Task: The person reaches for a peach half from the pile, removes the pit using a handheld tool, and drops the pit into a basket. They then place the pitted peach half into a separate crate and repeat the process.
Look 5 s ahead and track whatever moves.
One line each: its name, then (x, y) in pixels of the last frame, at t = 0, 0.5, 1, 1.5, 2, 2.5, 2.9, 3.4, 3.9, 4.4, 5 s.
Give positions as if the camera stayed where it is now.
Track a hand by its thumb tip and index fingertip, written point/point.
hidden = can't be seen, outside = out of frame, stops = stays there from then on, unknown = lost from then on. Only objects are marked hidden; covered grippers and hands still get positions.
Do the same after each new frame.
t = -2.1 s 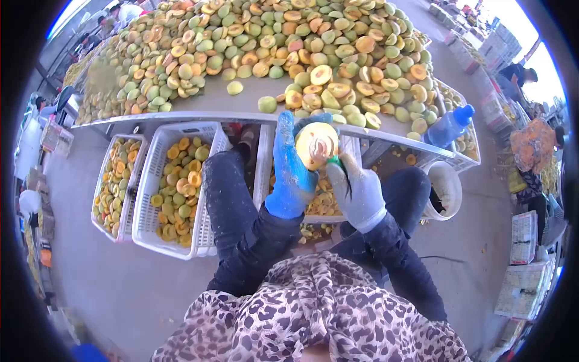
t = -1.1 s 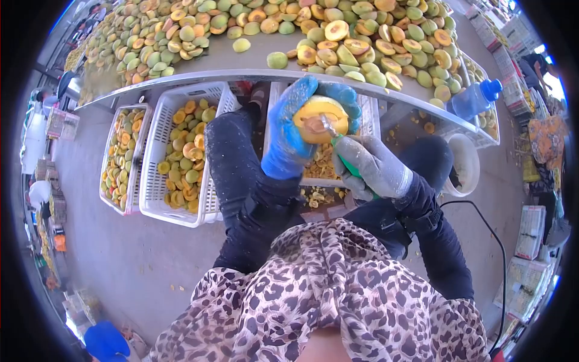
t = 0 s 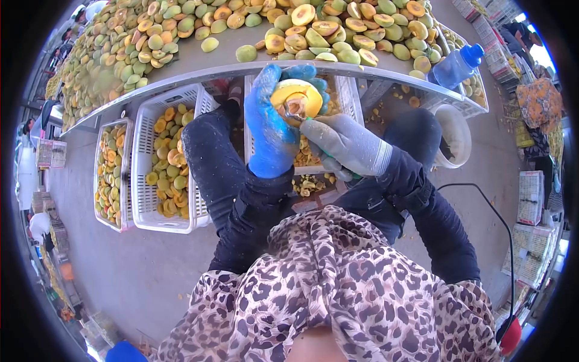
green-handled pitting tool: (313, 126) (302, 143) (304, 93) (308, 135) (298, 65) (293, 102) (309, 99) (305, 122) (312, 144) (315, 147) (322, 118)
large yellow peach half: (297, 100) (280, 94) (280, 102) hidden hidden hidden hidden hidden hidden hidden hidden
green peach half: (246, 53) (246, 53) (246, 53) (244, 49) (259, 51) (263, 95) (285, 92) (294, 102) (292, 109) (296, 119) (265, 90)
left hand: (274, 71)/(305, 71) (262, 75)/(282, 62) (259, 90)/(269, 85) (250, 53)/(237, 37) (242, 36)/(269, 35) (247, 72)/(275, 68) (249, 67)/(295, 68) (258, 68)/(306, 78) (254, 83)/(303, 92) (289, 85)/(318, 108) (238, 85)/(257, 70)
right hand: (301, 127)/(306, 149) (301, 132)/(305, 166) (311, 98)/(317, 98) (303, 139)/(314, 138) (291, 71)/(300, 69) (289, 106)/(294, 112) (301, 107)/(305, 116) (301, 122)/(306, 143) (303, 129)/(321, 164) (307, 133)/(324, 164) (319, 119)/(330, 123)

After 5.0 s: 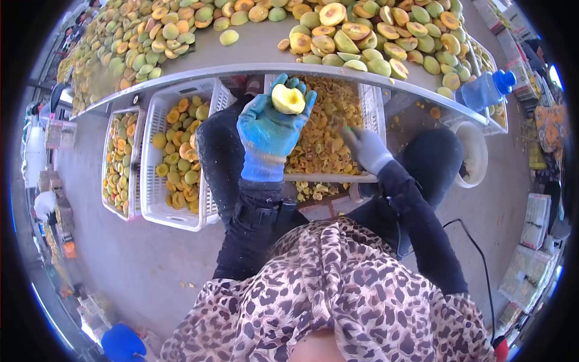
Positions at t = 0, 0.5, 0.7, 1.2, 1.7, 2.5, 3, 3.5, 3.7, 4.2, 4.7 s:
green-handled pitting tool: (345, 129) (328, 131) (326, 138) (355, 102) (344, 134) (327, 97) (307, 113) (319, 131) (322, 138) (353, 111) (352, 108)
green peach half: (289, 99) (308, 137) (307, 145) (277, 177) hidden hidden hidden hidden hidden hidden hidden
pale green peach half: (229, 37) (229, 37) (229, 37) (229, 37) (229, 37) (260, 44) (289, 94) (309, 108) (314, 116) (295, 102) (295, 138)
left hand: (260, 91)/(282, 76) (280, 104)/(320, 126) (290, 124)/(318, 132) (263, 147)/(301, 176) (180, 133)/(168, 128) (241, 24)/(269, 27) (257, 74)/(289, 64) (288, 67)/(325, 85) (293, 67)/(331, 102) (293, 92)/(291, 78) (282, 121)/(280, 110)
right hand: (342, 131)/(353, 135) (323, 142)/(339, 131) (321, 141)/(340, 135) (350, 106)/(361, 105) (337, 138)/(350, 135) (324, 98)/(328, 99) (297, 118)/(305, 128) (317, 132)/(323, 152) (322, 136)/(336, 165) (343, 112)/(359, 120) (346, 112)/(359, 116)

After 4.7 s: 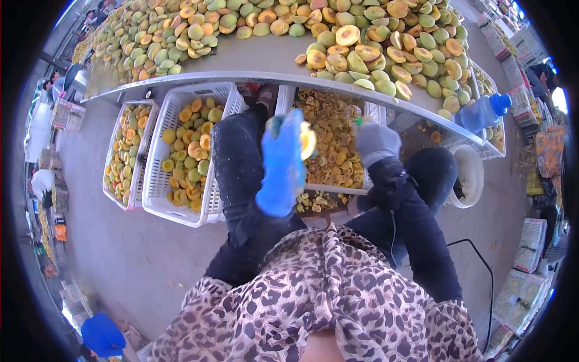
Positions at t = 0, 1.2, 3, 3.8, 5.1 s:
green-handled pitting tool: (358, 122) (330, 111) (359, 150) (360, 99) (354, 146)
yellow peach half: (316, 60) (319, 93) hidden hidden hidden
orange peach half: (337, 63) (337, 63) (337, 63) (336, 64) (339, 124)
left hand: (298, 124)/(296, 115) (288, 68)/(322, 70) (233, 108)/(227, 103) (328, 66)/(333, 56) (312, 92)/(349, 101)
right hand: (353, 125)/(364, 130) (321, 118)/(330, 122) (355, 149)/(365, 151) (350, 104)/(361, 105) (340, 153)/(352, 141)

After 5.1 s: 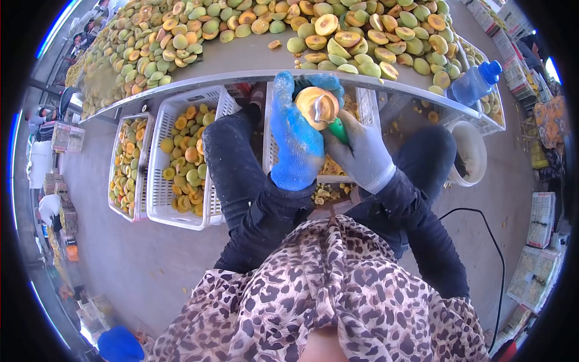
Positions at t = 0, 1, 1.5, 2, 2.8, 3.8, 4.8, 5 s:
green-handled pitting tool: (336, 128) (341, 147) (338, 149) (336, 114) (326, 161) (320, 118) (330, 119) (356, 117)
orange peach half: (316, 107) (332, 124) (324, 125) (305, 118) hidden hidden hidden hidden
yellow-green peach half: (316, 57) (316, 57) (316, 57) (316, 57) (316, 57) (308, 104) (313, 122) (299, 136)
left hand: (285, 80)/(323, 83) (325, 86)/(340, 108) (309, 89)/(333, 107) (288, 98)/(295, 97) (316, 51)/(309, 43) (281, 72)/(308, 72) (320, 127)/(304, 102) (284, 125)/(282, 116)
right hand: (322, 136)/(333, 123) (333, 158)/(340, 173) (337, 164)/(344, 181) (332, 119)/(346, 115) (322, 160)/(332, 164) (311, 123)/(322, 126) (328, 122)/(342, 124) (353, 119)/(363, 123)

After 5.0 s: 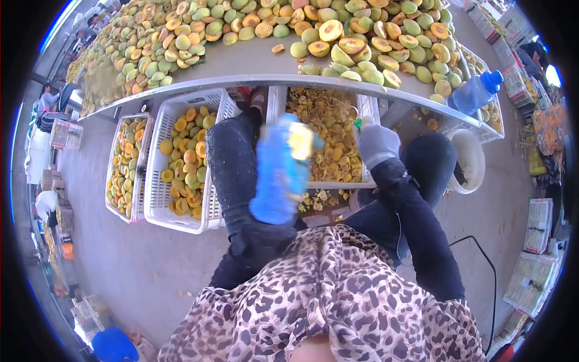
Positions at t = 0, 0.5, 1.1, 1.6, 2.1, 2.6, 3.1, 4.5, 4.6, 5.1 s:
green-handled pitting tool: (358, 124) (330, 168) (342, 91) (330, 122) (341, 149) (337, 134) (342, 147) (324, 126) (314, 132) (328, 155)
small green peach half: (310, 70) (320, 58) (331, 56) (324, 95) (328, 116) (286, 86) hidden hidden hidden hidden
green peach half: (331, 72) (331, 72) (331, 72) (331, 72) (331, 72) (331, 72) (331, 72) (310, 107) (301, 115) (317, 121)
left hand: (289, 131)/(287, 122) (322, 71)/(317, 64) (309, 47)/(333, 60) (290, 70)/(332, 88) (307, 85)/(337, 103) (263, 70)/(293, 73) (231, 93)/(224, 86) (294, 85)/(316, 87) (261, 94)/(306, 92) (314, 110)/(328, 87)
right hand: (355, 127)/(365, 131) (326, 166)/(335, 168) (335, 97)/(337, 104) (329, 117)/(329, 141) (339, 132)/(342, 169) (333, 112)/(327, 138) (333, 147)/(342, 153) (318, 128)/(318, 139) (313, 133)/(313, 140) (325, 134)/(336, 171)

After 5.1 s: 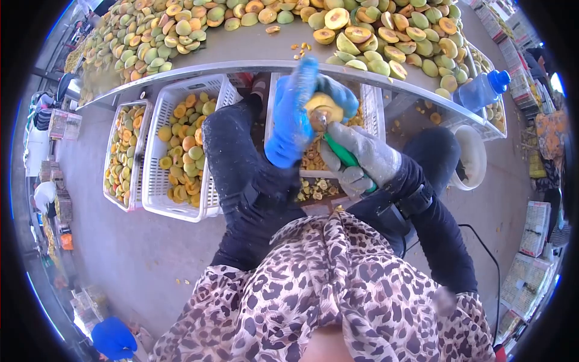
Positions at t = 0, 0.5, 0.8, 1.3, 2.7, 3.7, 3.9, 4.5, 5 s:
green-handled pitting tool: (334, 145) (350, 109) (329, 108) (351, 146) (340, 163) hidden hidden (360, 176) (366, 174)
green peach half: (323, 110) (301, 105) (314, 116) (180, 139) hidden hidden hidden hidden hidden
white plastic basket of pits: (326, 130) (326, 130) (326, 130) (309, 127) (305, 133) hidden hidden (303, 131) (303, 131)
left hand: (321, 98)/(336, 74) (280, 83)/(292, 82) (294, 95)/(302, 92) (162, 136)/(166, 138) (261, 226)/(264, 226) (272, 251)/(278, 252) (277, 255)/(283, 254) (257, 236)/(263, 237) (299, 227)/(303, 231)
right hand: (331, 123)/(341, 161) (341, 112)/(353, 121) (323, 113)/(340, 115) (340, 143)/(354, 143) (330, 165)/(338, 172) (349, 168)/(352, 169) (361, 157)/(363, 158) (352, 171)/(357, 176) (360, 175)/(362, 180)

